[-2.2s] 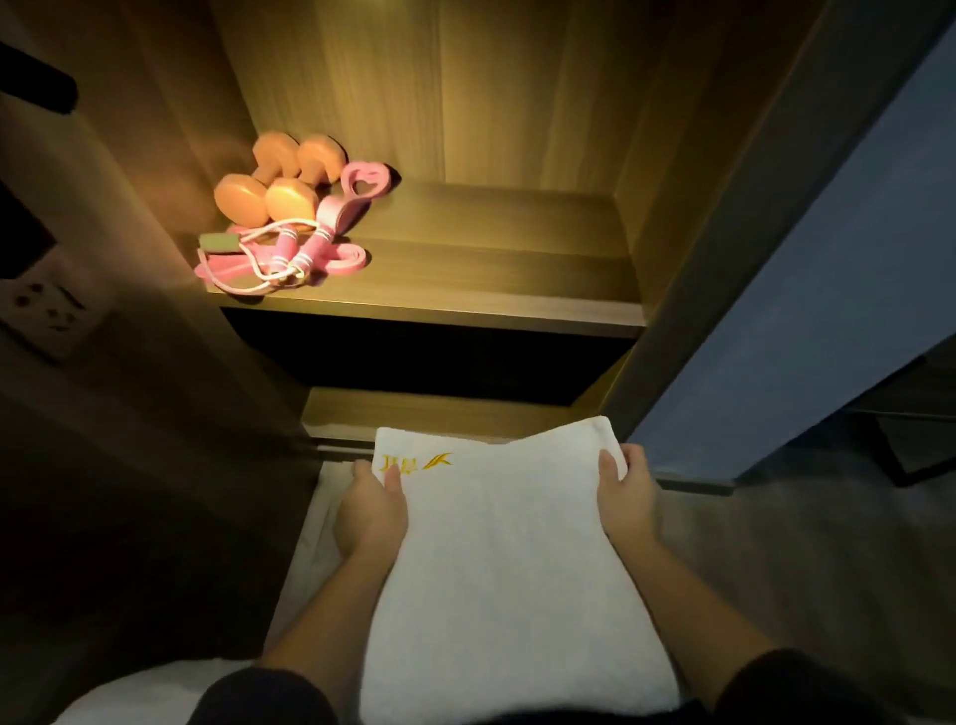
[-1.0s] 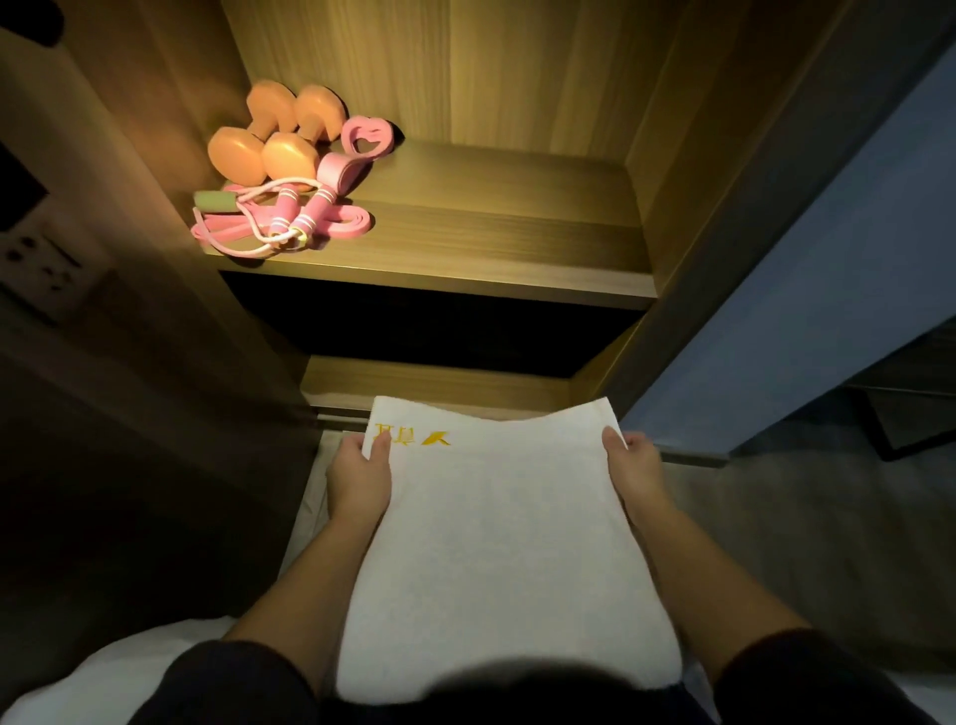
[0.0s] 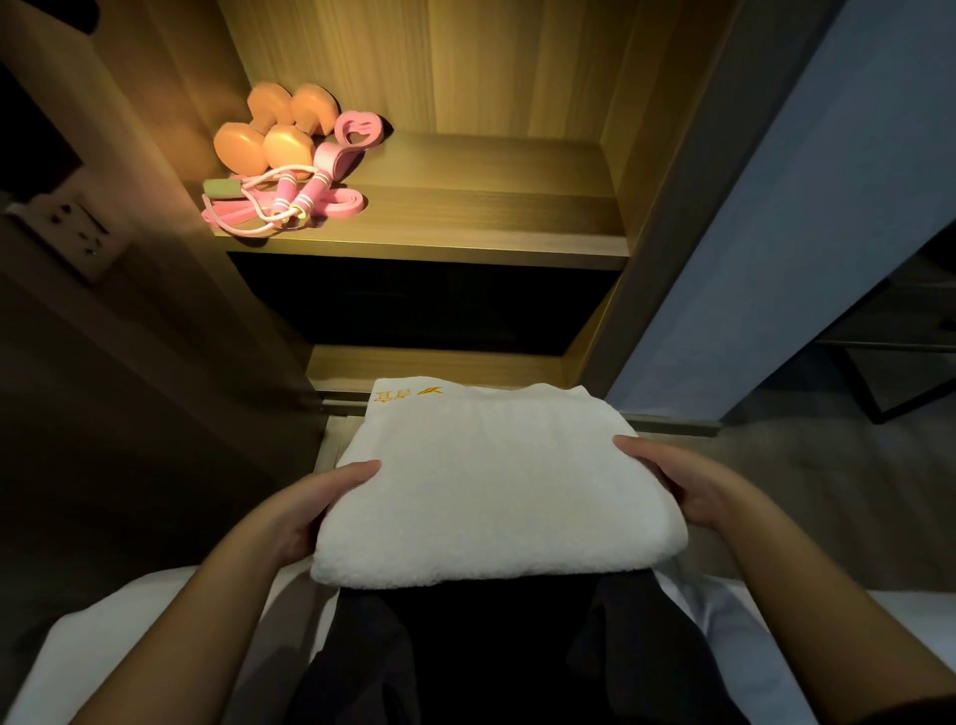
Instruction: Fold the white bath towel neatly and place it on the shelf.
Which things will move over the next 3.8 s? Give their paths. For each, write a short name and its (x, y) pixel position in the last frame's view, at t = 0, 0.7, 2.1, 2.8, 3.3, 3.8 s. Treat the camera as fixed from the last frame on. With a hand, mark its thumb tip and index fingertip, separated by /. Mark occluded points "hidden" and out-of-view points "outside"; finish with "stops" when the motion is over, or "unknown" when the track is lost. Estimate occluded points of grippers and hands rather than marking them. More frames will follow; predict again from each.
white bath towel with gold logo: (496, 481) (498, 533) (498, 507) (500, 493) (500, 488) (496, 470)
left hand: (378, 470)/(382, 483) (368, 566)/(362, 568) (394, 397)/(395, 420) (394, 373)/(399, 385) (411, 369)/(404, 389) (443, 354)/(424, 397)
right hand: (606, 446)/(605, 457) (641, 568)/(635, 563) (569, 398)/(572, 419) (579, 359)/(573, 368) (574, 378)/(573, 386) (567, 374)/(587, 386)

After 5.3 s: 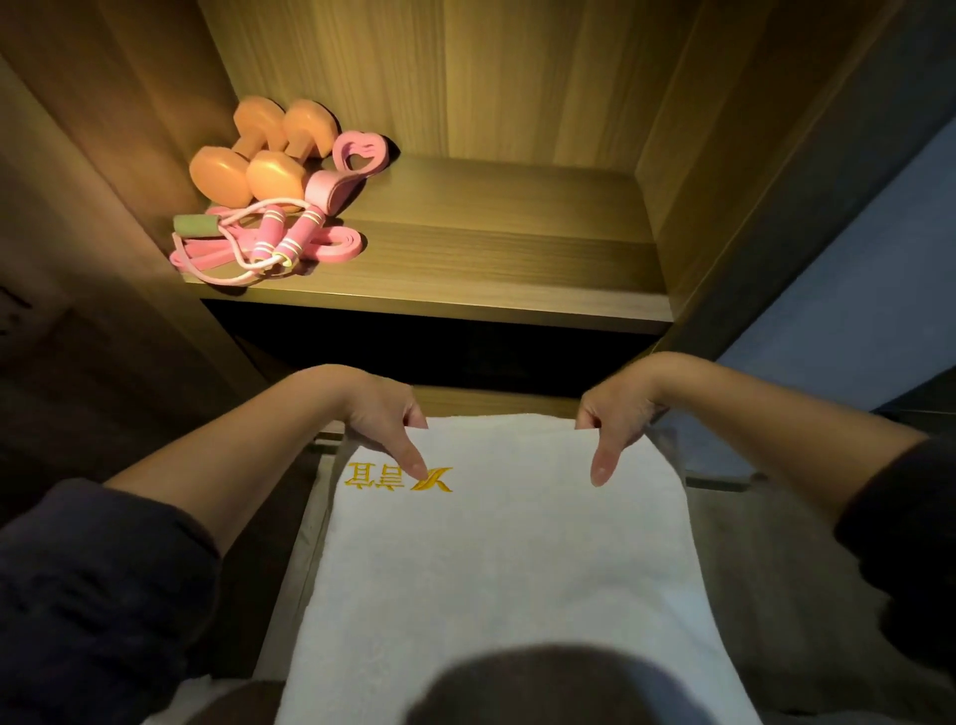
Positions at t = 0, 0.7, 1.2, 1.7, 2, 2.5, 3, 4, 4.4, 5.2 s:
white bath towel with gold logo: (511, 576) (538, 584) (572, 708) outside outside outside outside hidden outside (514, 671)
left hand: (426, 477)/(416, 469) (350, 432)/(330, 365) (271, 427)/(198, 243) (405, 610)/(397, 461) (396, 567)/(406, 452) (311, 634)/(267, 650) outside/(289, 717) unknown
right hand: (590, 482)/(583, 476) (817, 483)/(838, 468) outside (811, 680)/(790, 579) (705, 676)/(772, 655) outside outside unknown

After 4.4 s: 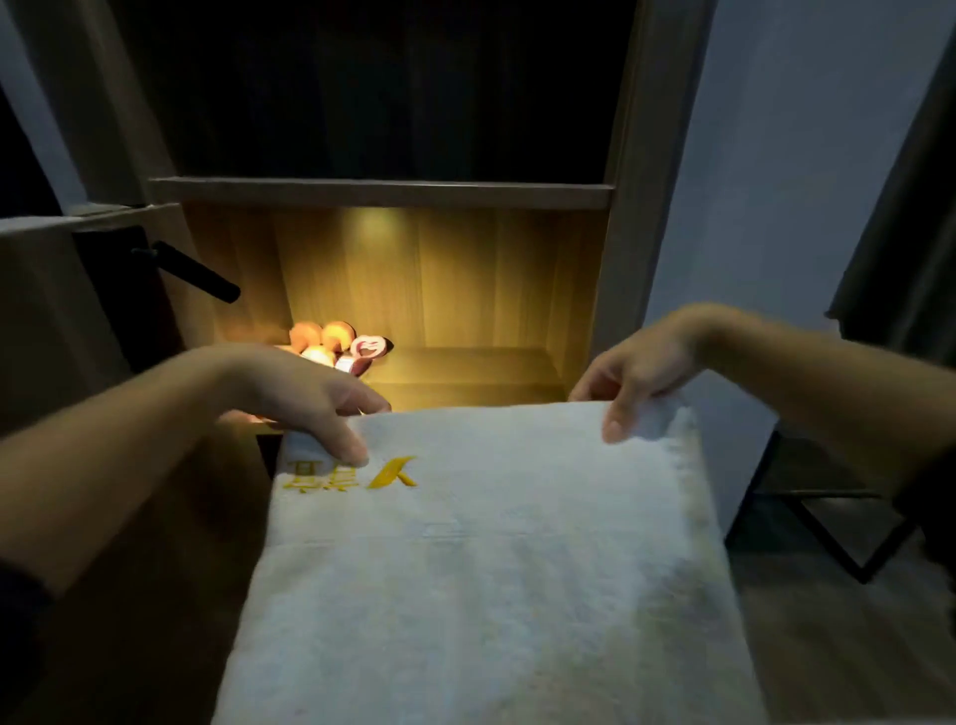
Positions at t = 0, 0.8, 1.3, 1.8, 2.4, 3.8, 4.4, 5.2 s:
white bath towel with gold logo: (490, 571) (489, 679) (490, 673) (488, 683) (478, 621) (477, 626) stops
left hand: (362, 466)/(388, 451) (422, 559)/(386, 554) (372, 565)/(366, 584) (384, 569)/(369, 577) (371, 535)/(373, 520) (357, 670)/(360, 630) (353, 691)/(333, 696) (330, 706)/(332, 689)
right hand: (606, 440)/(576, 450) (513, 553)/(538, 544) (567, 551)/(583, 564) (563, 559)/(573, 580) (555, 510)/(560, 506) (587, 646)/(581, 636) (607, 682)/(597, 673) (611, 664)/(599, 628)

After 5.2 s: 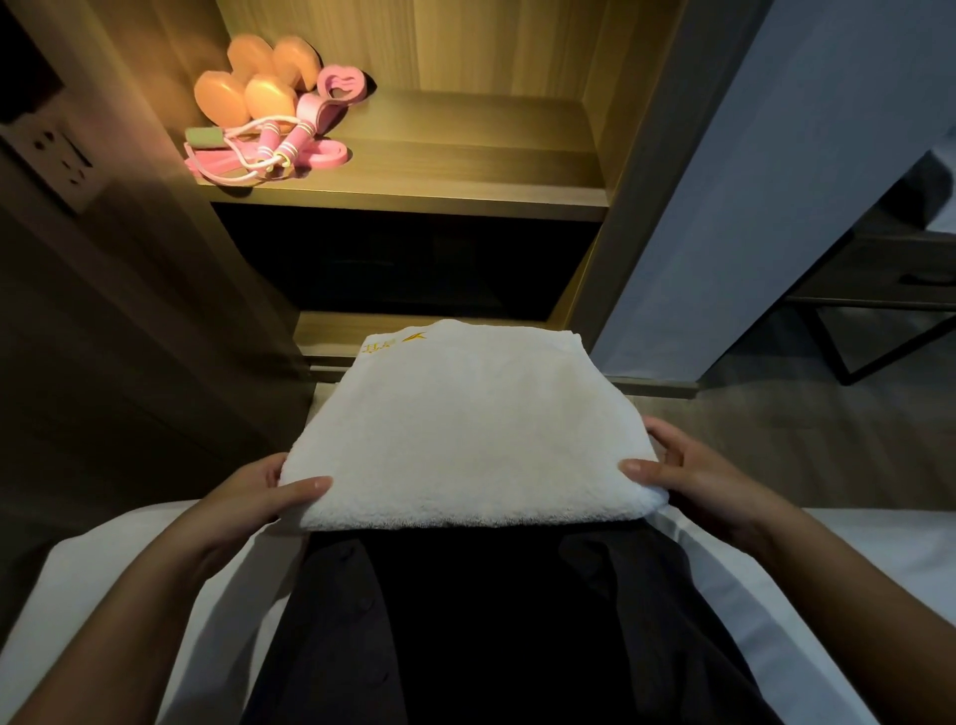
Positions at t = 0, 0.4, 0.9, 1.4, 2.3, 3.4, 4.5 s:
white bath towel with gold logo: (475, 428) (475, 430) (478, 426) (463, 416) (486, 426) (490, 238) (486, 152)
left hand: (327, 483)/(329, 467) (327, 480)/(330, 467) (479, 446)/(482, 414) (537, 430)/(542, 429) (360, 417)/(367, 411) (310, 76)/(292, 89) outside
right hand: (621, 466)/(609, 428) (620, 472)/(615, 469) (593, 465)/(601, 430) (573, 503)/(563, 472) (599, 472)/(598, 464) (673, 109)/(677, 114) (678, 2)/outside

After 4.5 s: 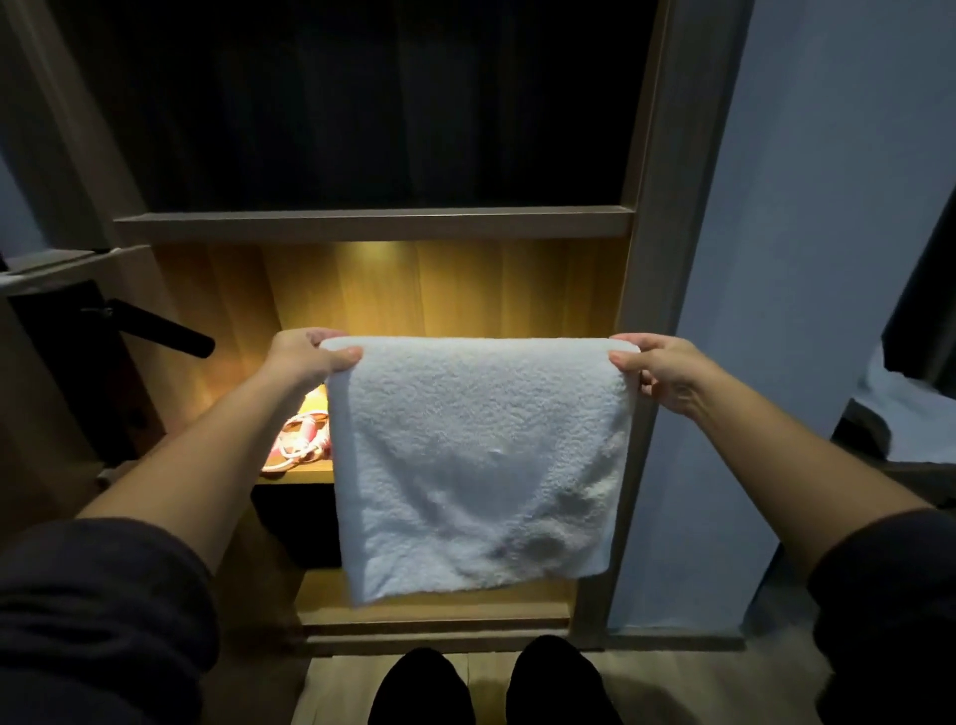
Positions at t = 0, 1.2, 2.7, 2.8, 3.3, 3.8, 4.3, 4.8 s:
white bath towel with gold logo: (481, 460) outside outside outside outside outside outside outside
left hand: (359, 350)/(347, 337) outside (435, 712)/(385, 676) (419, 693)/(367, 667) (450, 639)/(414, 620) (384, 641)/(372, 654) (420, 610)/(424, 623) (402, 606)/(397, 633)
right hand: (604, 359)/(604, 349) outside (558, 697)/(600, 657) (566, 683)/(607, 653) (541, 629)/(575, 618) (581, 627)/(595, 639) (538, 597)/(538, 608) (518, 606)/(525, 621)

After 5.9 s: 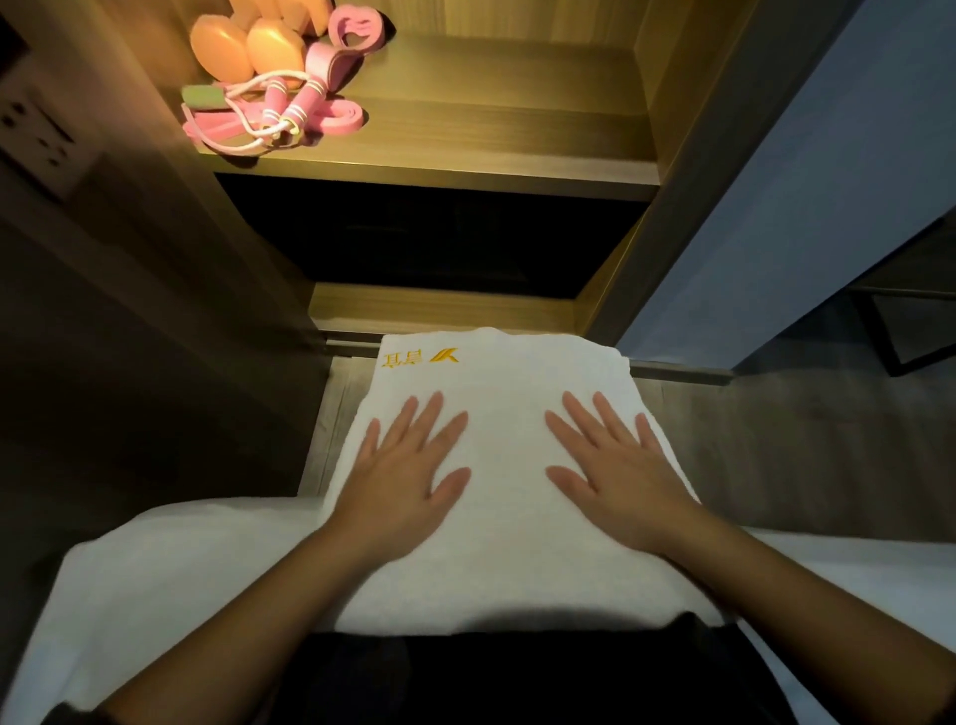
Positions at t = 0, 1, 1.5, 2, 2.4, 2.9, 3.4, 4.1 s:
white bath towel with gold logo: (508, 478) (511, 495) (507, 490) (507, 484) (506, 487) (506, 501) (509, 501) (508, 491)
left hand: (464, 461)/(463, 407) (448, 533)/(439, 456) (464, 418)/(452, 367) (425, 415)/(412, 374) (356, 485)/(376, 437) (329, 624)/(375, 509) (339, 575)/(368, 505) (320, 426)/(340, 440)
right hand: (553, 466)/(549, 406) (584, 535)/(602, 447) (540, 426)/(561, 369) (601, 428)/(604, 381) (665, 480)/(638, 438) (692, 625)/(651, 511) (698, 580)/(654, 519) (716, 439)/(665, 441)

